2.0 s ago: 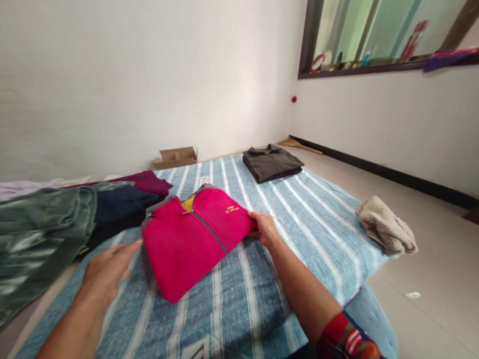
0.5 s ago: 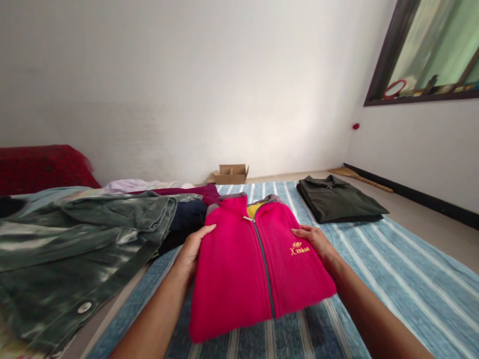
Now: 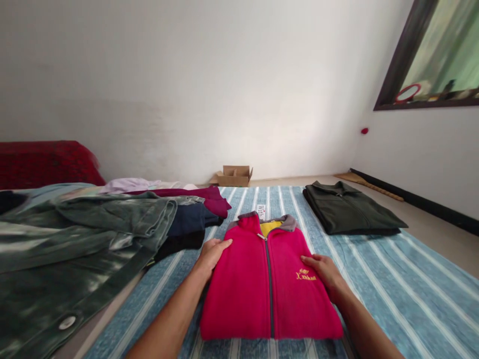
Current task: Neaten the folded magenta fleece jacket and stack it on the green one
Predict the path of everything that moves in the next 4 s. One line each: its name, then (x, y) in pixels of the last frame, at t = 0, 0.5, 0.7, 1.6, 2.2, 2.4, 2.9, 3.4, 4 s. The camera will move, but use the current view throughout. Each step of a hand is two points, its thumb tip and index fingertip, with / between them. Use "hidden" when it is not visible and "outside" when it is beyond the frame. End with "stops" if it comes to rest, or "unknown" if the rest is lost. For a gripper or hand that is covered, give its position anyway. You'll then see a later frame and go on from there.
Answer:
folded magenta fleece jacket: (268, 277) (270, 279) (269, 274) (261, 267) stops
left hand: (233, 239)/(228, 246) (235, 229)/(232, 233) (236, 226)/(233, 227) (244, 227)/(245, 225) (239, 226)/(241, 224) (238, 222)/(243, 218) (249, 222)/(244, 218) (242, 223)/(244, 220) (242, 221)/(243, 219)
right hand: (301, 259)/(302, 263) (307, 254)/(313, 261) (293, 230)/(301, 230) (255, 230)/(253, 233) (255, 233)/(248, 238) (252, 235)/(248, 241) (252, 239)/(247, 245) (245, 239)/(249, 245) (252, 240)/(242, 238)

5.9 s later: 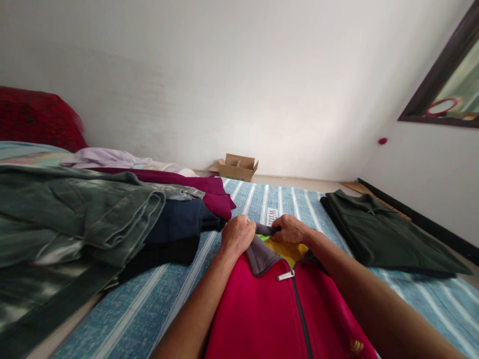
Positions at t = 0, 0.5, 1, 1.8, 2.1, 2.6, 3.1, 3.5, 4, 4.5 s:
folded magenta fleece jacket: (287, 299) (286, 298) (286, 299) (279, 293) (279, 294) (282, 294) (281, 294) stops
left hand: (248, 224)/(250, 230) (248, 223)/(250, 230) (248, 221)/(249, 232) (255, 224)/(251, 229) (265, 218)/(267, 217) (284, 226)/(285, 232) (294, 237)/(289, 234) (294, 238)/(285, 238) (295, 235)/(284, 235) (303, 234)/(301, 234)
right hand: (275, 239)/(276, 241) (265, 236)/(269, 237) (265, 233)/(268, 237) (256, 231)/(257, 226) unknown

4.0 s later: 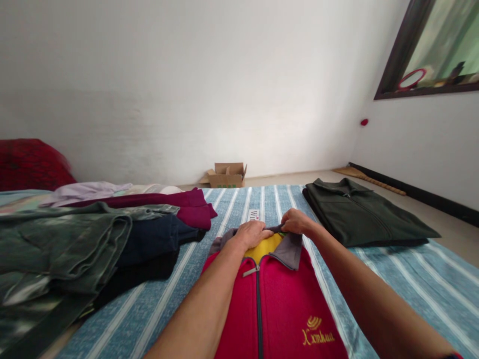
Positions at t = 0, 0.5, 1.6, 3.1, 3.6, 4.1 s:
folded magenta fleece jacket: (262, 293) (261, 292) (261, 293) (264, 320) stops
left hand: (272, 234)/(264, 236) (277, 232)/(277, 232) (284, 236)/(285, 241) (258, 259)/(261, 251) (261, 275)/(249, 252) unknown
right hand: (285, 230)/(282, 231) (284, 229)/(282, 228) (294, 234)/(290, 222) (272, 295)/(280, 254) (268, 307)/(276, 268) (269, 306)/(275, 270)

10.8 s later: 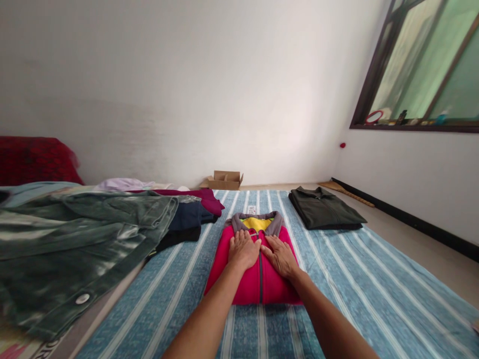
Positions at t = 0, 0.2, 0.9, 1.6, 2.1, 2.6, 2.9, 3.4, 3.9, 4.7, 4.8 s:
left hand: (258, 239)/(246, 232) (258, 239)/(246, 232) (258, 238)/(247, 232) (259, 238)/(248, 232) (258, 238)/(247, 232) (259, 239)/(247, 232) (259, 238)/(247, 231) (255, 246)/(244, 238) (253, 255)/(244, 242) (272, 273)/(268, 251) (278, 272)/(272, 250)

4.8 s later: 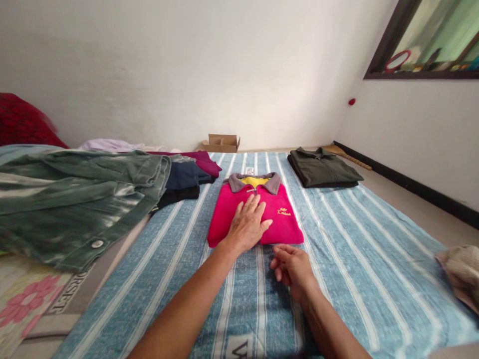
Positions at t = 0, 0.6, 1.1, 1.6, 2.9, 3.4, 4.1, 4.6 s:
left hand: (270, 221)/(265, 204) (272, 222)/(267, 206) (272, 222)/(267, 206) (273, 222)/(267, 206) (273, 222)/(266, 206) (272, 222)/(266, 206) (252, 212)/(248, 200) (249, 218)/(241, 204)
right hand: (273, 248)/(272, 253) (274, 244)/(271, 246) (272, 246)/(272, 248) (278, 246)/(277, 250) (284, 249)/(280, 254) (296, 248)/(294, 256) (260, 211)/(259, 198) (252, 220)/(254, 206)

